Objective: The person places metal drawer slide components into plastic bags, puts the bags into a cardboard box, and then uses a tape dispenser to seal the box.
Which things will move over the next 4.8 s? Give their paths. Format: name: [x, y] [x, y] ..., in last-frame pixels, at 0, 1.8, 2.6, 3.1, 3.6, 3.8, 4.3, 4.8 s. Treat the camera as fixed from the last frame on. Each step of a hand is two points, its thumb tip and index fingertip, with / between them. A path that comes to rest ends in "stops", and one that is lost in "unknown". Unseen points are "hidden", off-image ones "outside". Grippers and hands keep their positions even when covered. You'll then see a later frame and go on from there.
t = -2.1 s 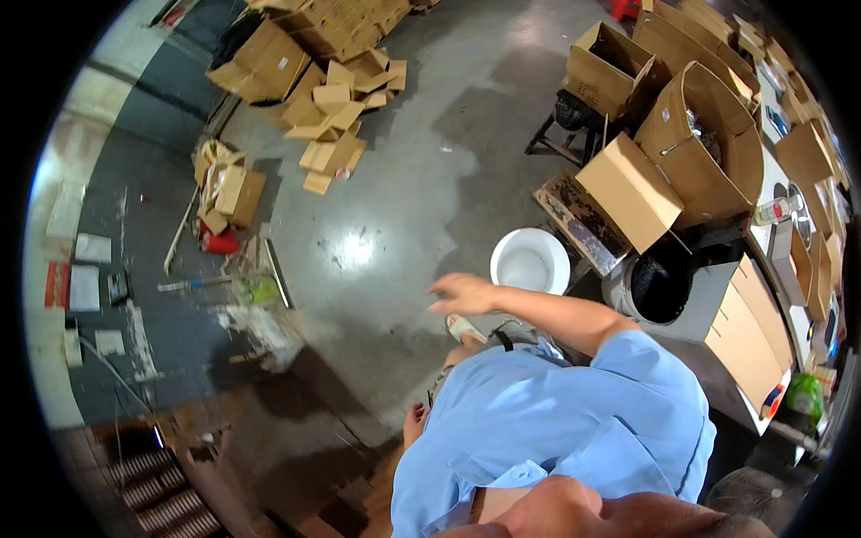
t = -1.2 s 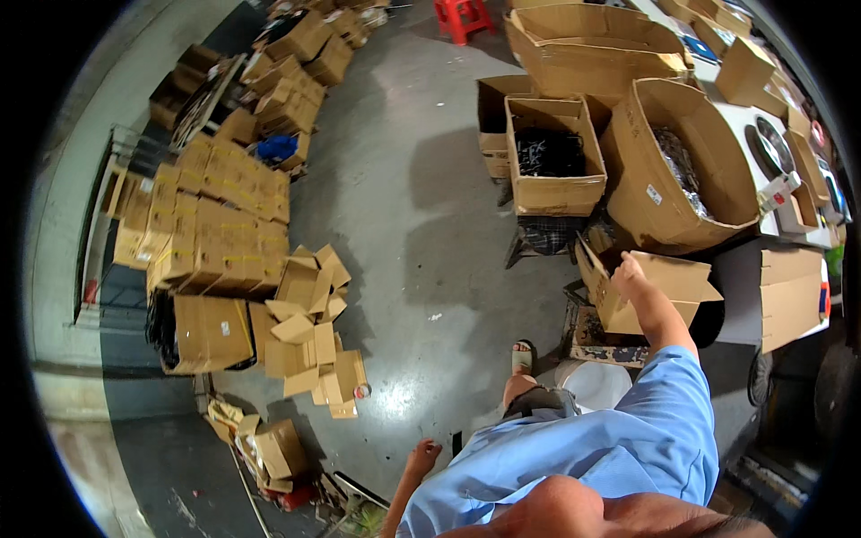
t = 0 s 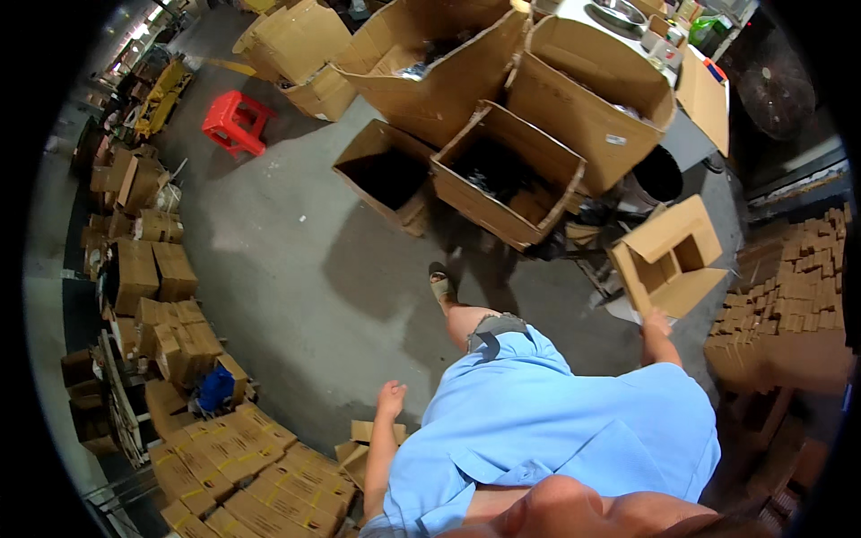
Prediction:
open brown carton with flaps: [669, 260] [682, 278] [682, 278] [682, 278] hidden hidden hidden hidden
small cardboard tray with white sides: hidden [672, 46] [672, 46] [672, 46] [671, 40] outside outside outside
left hand: [405, 387]/[396, 384] [288, 107]/[291, 108] outside outside outside [437, 0]/[447, 0] [445, 3]/[454, 4] outside
right hand: [650, 325]/[655, 315] [358, 56]/[376, 69] outside [617, 33]/[632, 41] [659, 54]/[665, 58] [661, 5]/[666, 9] outside outside

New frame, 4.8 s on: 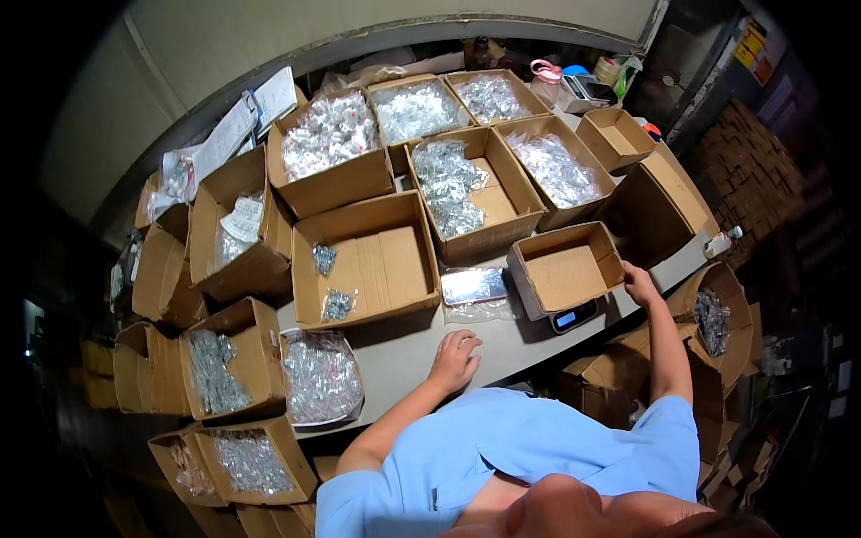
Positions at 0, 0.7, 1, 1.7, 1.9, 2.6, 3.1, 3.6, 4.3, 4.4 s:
clear bags of small silver hardware: hidden hidden [569, 177] [531, 243] [566, 280] hidden hidden [560, 275] stops
clear bags of small metal fittings: hidden hidden hidden hidden hidden [486, 130] [426, 138] [533, 214] hidden hidden
left hand: [478, 357]/[478, 344] [449, 213]/[444, 210] [450, 206]/[441, 206] [498, 207]/[504, 213] [481, 234]/[468, 218] [483, 250]/[470, 232] [484, 246]/[471, 231] [481, 242]/[469, 227] [251, 265]/[249, 266] [256, 278]/[256, 280]
right hand: [626, 287]/[624, 280] [564, 188]/[563, 191] [567, 175]/[572, 178] [536, 239]/[534, 237] [558, 266]/[557, 260] [486, 136]/[488, 135] [419, 130]/[421, 125] [526, 197]/[524, 198] [353, 152]/[380, 149] [357, 153]/[387, 151]

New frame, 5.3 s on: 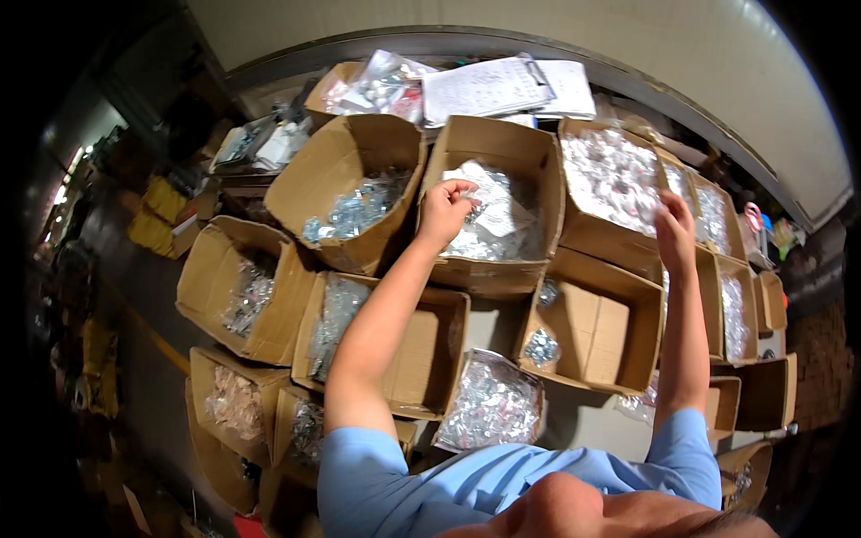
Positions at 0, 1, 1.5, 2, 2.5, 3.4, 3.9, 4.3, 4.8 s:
bunch of bagged white and metal parts: [665, 218] [557, 320] [577, 414] [659, 421] [711, 413] stops
left hand: [464, 200]/[468, 189] [348, 215]/[341, 215] [582, 383]/[576, 381] [676, 445]/[687, 414] [462, 434]/[451, 422] [318, 355]/[318, 357] [257, 412]/[251, 410] [253, 406]/[251, 408] [250, 412]/[248, 410]
right hand: [660, 211]/[660, 205] [550, 309]/[560, 290] [610, 381]/[574, 371] [684, 428]/[674, 417] [694, 390]/[701, 379] [403, 431]/[411, 431] [366, 426]/[375, 421] [324, 404]/[330, 407] [275, 277]/[270, 274]

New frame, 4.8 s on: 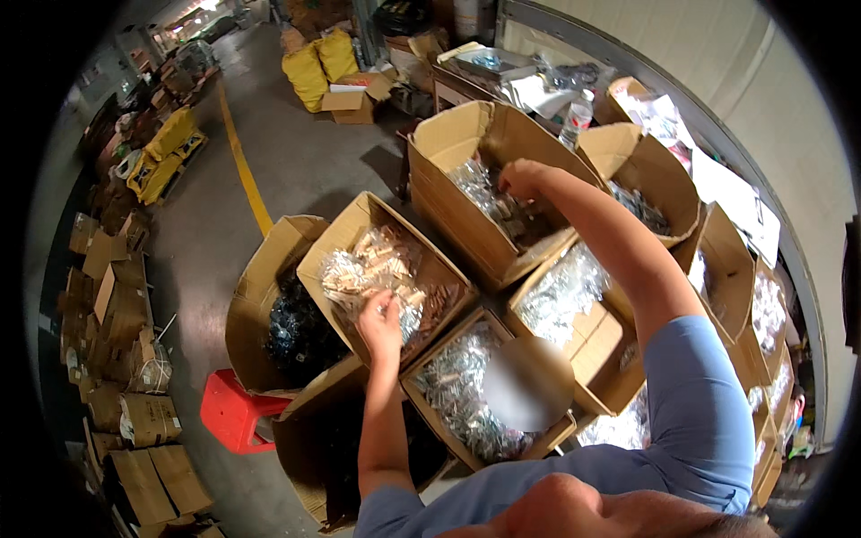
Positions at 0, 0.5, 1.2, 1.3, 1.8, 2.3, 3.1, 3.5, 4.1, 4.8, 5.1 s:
small cardboard tray with white sides: [705, 517] [705, 517] [705, 517] [705, 517] [705, 517] [705, 517] [705, 517] [697, 510] hidden outside hidden
clear bag of wooden dowels: [397, 303] [413, 311] [411, 307] [407, 303] [614, 391] [705, 503] [706, 506] [706, 506] hidden [737, 535] hidden
clear bag of metal brackets: hidden hidden [511, 193] [510, 169] [614, 419] [713, 494] [696, 503] [696, 503] [771, 522] hidden hidden
left hand: [392, 299]/[388, 296] [392, 313]/[391, 315] [384, 311]/[382, 308] [379, 313]/[376, 311] [615, 398]/[604, 401] [673, 517]/[690, 500] [632, 497]/[639, 484] [629, 494]/[635, 480] [619, 482]/[630, 471] [618, 478]/[626, 464] [622, 486]/[630, 474]
right hand: [517, 196]/[506, 189] [513, 243]/[509, 240] [509, 201]/[502, 194] [523, 177]/[515, 158] [646, 413]/[624, 408] [721, 506]/[717, 501] [715, 533]/[707, 529] [715, 526]/[706, 519] unknown

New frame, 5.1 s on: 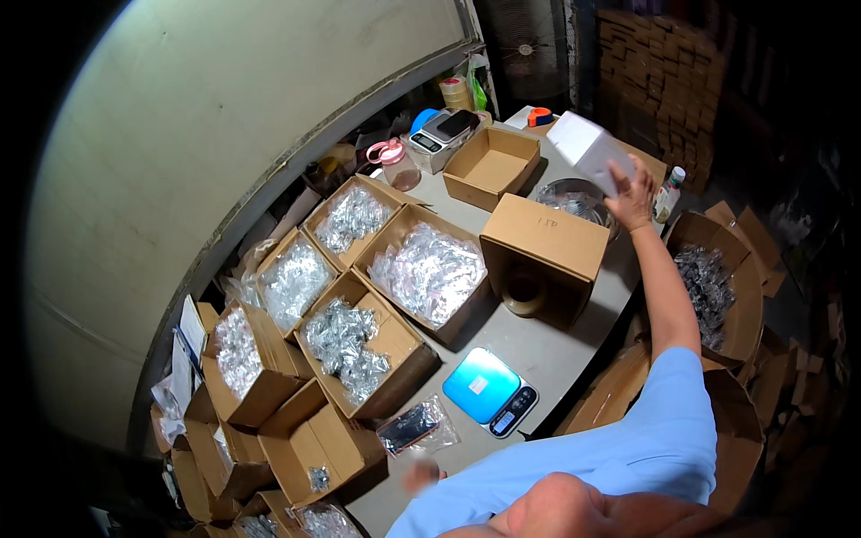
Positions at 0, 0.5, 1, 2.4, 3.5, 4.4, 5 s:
small cardboard tray with white sides: [592, 153] [482, 294] [479, 382] stops
clear bags of silver screws: hidden hidden hidden [351, 243] [329, 338] [467, 394] [464, 389]
clear bag of white plastic parts: hidden hidden hidden hidden hidden [244, 351] [501, 391]
left hand: [441, 469]/[426, 464] [445, 471]/[432, 463] [449, 474]/[433, 465] [331, 355]/[318, 347] [322, 356]/[311, 352] [254, 346]/[257, 352] [369, 411]/[361, 404]
right hand: [610, 194]/[608, 162] [581, 259]/[573, 229] [456, 309]/[459, 300] [338, 235]/[349, 235] [327, 337]/[326, 328] [498, 386]/[496, 380] [511, 385]/[511, 368]

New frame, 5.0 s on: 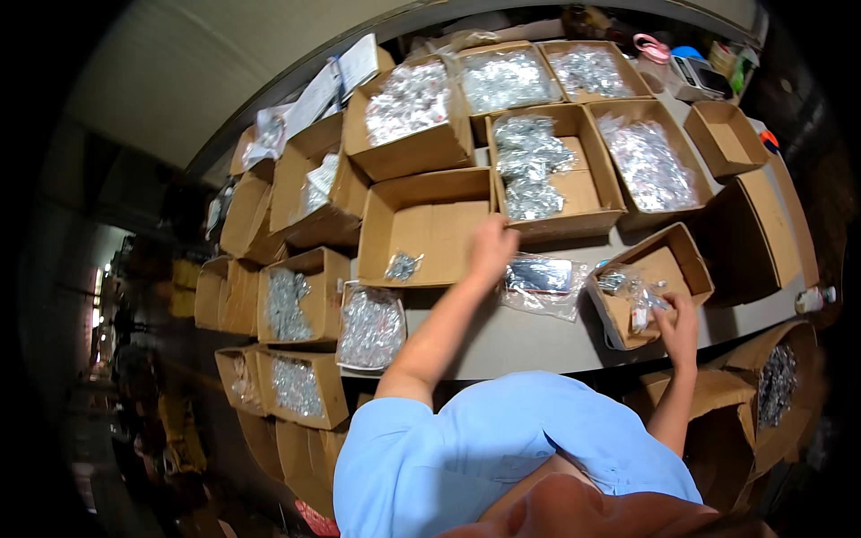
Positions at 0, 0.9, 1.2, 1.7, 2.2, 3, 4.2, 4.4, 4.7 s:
clear bag of white plastic parts: [646, 309] [624, 287] hidden hidden hidden hidden hidden hidden hidden
small clear bag of bluish screws: [402, 266] [635, 253] hidden hidden hidden hidden hidden hidden hidden
bunch of clear hardware packets: hidden hidden hidden hidden [347, 208] [335, 302] [631, 283] [622, 286] [612, 325]
left hand: [517, 237]/[510, 226] [298, 200]/[292, 190] [273, 247]/[277, 239] [285, 240]/[285, 233] [244, 217]/[243, 219] [286, 280]/[287, 285] [382, 311]/[381, 307] stops
right hand: [658, 310]/[667, 297] [652, 248]/[656, 243] [592, 217]/[599, 210] [342, 208]/[339, 200] [354, 208]/[353, 203] [333, 284]/[341, 287] [639, 269]/[654, 265] [632, 262]/[651, 254] [548, 289]/[558, 277]

